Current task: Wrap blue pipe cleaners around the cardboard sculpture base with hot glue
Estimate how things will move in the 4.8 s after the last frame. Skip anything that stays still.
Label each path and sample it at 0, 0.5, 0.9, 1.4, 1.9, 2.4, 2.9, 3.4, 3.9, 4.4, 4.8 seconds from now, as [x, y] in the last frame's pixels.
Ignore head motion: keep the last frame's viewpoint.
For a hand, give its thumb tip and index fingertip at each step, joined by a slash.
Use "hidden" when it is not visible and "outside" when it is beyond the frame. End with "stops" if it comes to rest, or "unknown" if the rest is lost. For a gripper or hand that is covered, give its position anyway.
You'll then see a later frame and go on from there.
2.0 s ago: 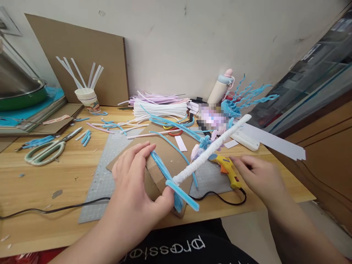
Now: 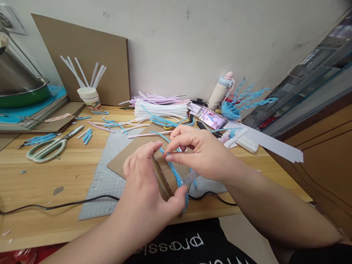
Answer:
cardboard sculpture base with white pipe cleaner stem: [171, 181] [170, 181] [171, 181] [170, 178] [173, 179] [170, 178] [171, 185] [171, 176] [172, 178] [177, 177] [178, 179]
blue pipe cleaner: [174, 170] [173, 170] [173, 169] [169, 170] [172, 169] [168, 175] [172, 193] [173, 174] hidden hidden hidden
left hand: [177, 180]/[164, 145] [177, 181]/[164, 145] [176, 184]/[164, 156] [173, 180]/[166, 162] [163, 176]/[166, 157] [144, 181]/[164, 169] [155, 201]/[152, 200] unknown
right hand: [166, 156]/[165, 159] [163, 157]/[162, 160] [161, 155]/[164, 155] [175, 141]/[174, 148] [204, 200]/[179, 175] [202, 209]/[182, 188] [207, 200]/[193, 191] [190, 186]/[182, 176] [189, 184]/[183, 177] [189, 186]/[183, 175] [200, 182]/[198, 178]

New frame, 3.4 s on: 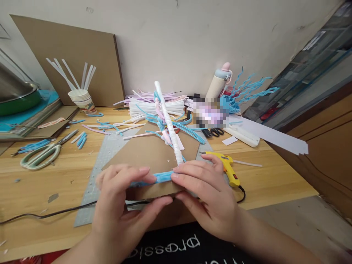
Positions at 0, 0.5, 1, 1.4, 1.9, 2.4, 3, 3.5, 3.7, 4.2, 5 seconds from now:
cardboard sculpture base with white pipe cleaner stem: [161, 182] [161, 183] [168, 182] [169, 184] [171, 186] [171, 186] [171, 185] [171, 183] [171, 182] [172, 184] [172, 187]
right hand: [182, 191]/[172, 182] [182, 188]/[175, 182] [181, 191]/[174, 180] [194, 185]/[191, 181] [195, 181]/[195, 185] [195, 181]/[197, 187] [209, 184]/[192, 185] [202, 184]/[193, 179] [202, 183]/[191, 181] [195, 186]/[190, 183] [200, 182]/[196, 190]

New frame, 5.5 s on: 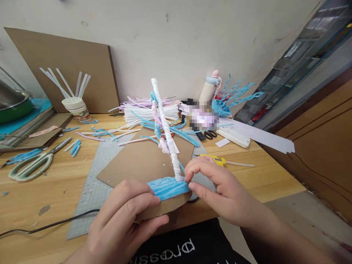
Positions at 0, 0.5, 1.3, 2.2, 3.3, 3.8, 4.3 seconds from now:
yellow hot glue gun: [219, 161] [219, 161] [219, 161] [215, 164] [221, 159] [243, 170] hidden
cardboard sculpture base with white pipe cleaner stem: [166, 191] [166, 192] [165, 190] [166, 176] [169, 172] [166, 168] [181, 174]
left hand: [164, 213]/[158, 203] [164, 214]/[158, 204] [160, 207]/[155, 197] [165, 187]/[164, 178] [173, 178]/[176, 160] [171, 174]/[175, 154] [188, 185]/[191, 162]
right hand: [190, 183]/[189, 189] [187, 189]/[188, 193] [205, 179]/[185, 181] [219, 172]/[218, 170] [198, 171]/[197, 178] [219, 178]/[214, 174] unknown

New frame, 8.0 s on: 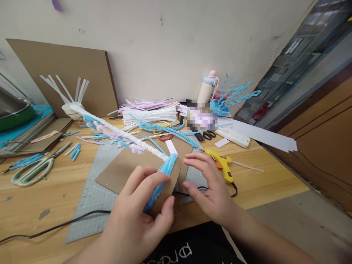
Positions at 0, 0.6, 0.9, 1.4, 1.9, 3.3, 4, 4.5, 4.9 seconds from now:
cardboard sculpture base with white pipe cleaner stem: [166, 175] [163, 184] [165, 185] [165, 186] [162, 185] [142, 196] [142, 198] [143, 206] [146, 201]
left hand: [164, 194]/[170, 181] [160, 207]/[166, 196] [160, 209]/[167, 200] [160, 211]/[166, 204] [152, 210]/[157, 200] [96, 223]/[104, 219] [99, 225]/[107, 219] [101, 235]/[111, 225] [102, 226]/[113, 218]
right hand: [186, 182]/[183, 162] [189, 196]/[175, 171] [196, 204]/[173, 181] [206, 198]/[174, 176] [221, 170]/[195, 150] [172, 189]/[169, 183] [178, 192]/[170, 192] [177, 219]/[164, 198] [180, 198]/[175, 166]

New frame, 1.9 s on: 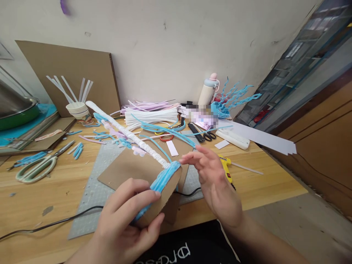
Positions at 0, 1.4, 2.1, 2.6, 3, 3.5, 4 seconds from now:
cardboard sculpture base with white pipe cleaner stem: [164, 183] [145, 193] [145, 195] [146, 202] [148, 198] [144, 193] [151, 156]
left hand: [154, 207]/[159, 197] [100, 218]/[108, 214] [103, 220]/[111, 215] [106, 229]/[116, 219] [106, 221]/[117, 213] [110, 220]/[112, 210] [129, 175]/[139, 167]
right hand: [220, 170]/[196, 150] [173, 187]/[171, 182] [179, 190]/[171, 190] [178, 215]/[166, 196] [180, 196]/[176, 165] [173, 191]/[168, 165] [164, 151]/[169, 131]

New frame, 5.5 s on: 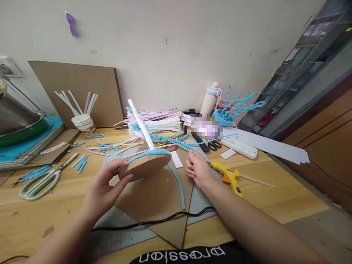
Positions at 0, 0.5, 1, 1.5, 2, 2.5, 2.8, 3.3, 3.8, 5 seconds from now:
cardboard sculpture base with white pipe cleaner stem: [146, 160] [145, 161] [147, 162] [159, 176] [159, 173] [151, 165] [150, 164] [150, 163] [150, 165] [151, 182]
left hand: [129, 175]/[125, 165] [124, 168]/[119, 160] [125, 173]/[122, 164] [137, 193]/[142, 187] [135, 190]/[143, 180] [129, 177]/[131, 166] [128, 176]/[129, 165] [128, 175]/[128, 163] [127, 175]/[127, 164] [150, 187]/[153, 168]
right hand: [187, 148]/[191, 160] [178, 154]/[181, 167] [175, 164]/[176, 158] [173, 174]/[168, 163] [171, 173]/[169, 161] [173, 169]/[169, 162] [173, 169]/[170, 162] [172, 172]/[167, 162] [171, 174]/[165, 164] [167, 188]/[160, 171]

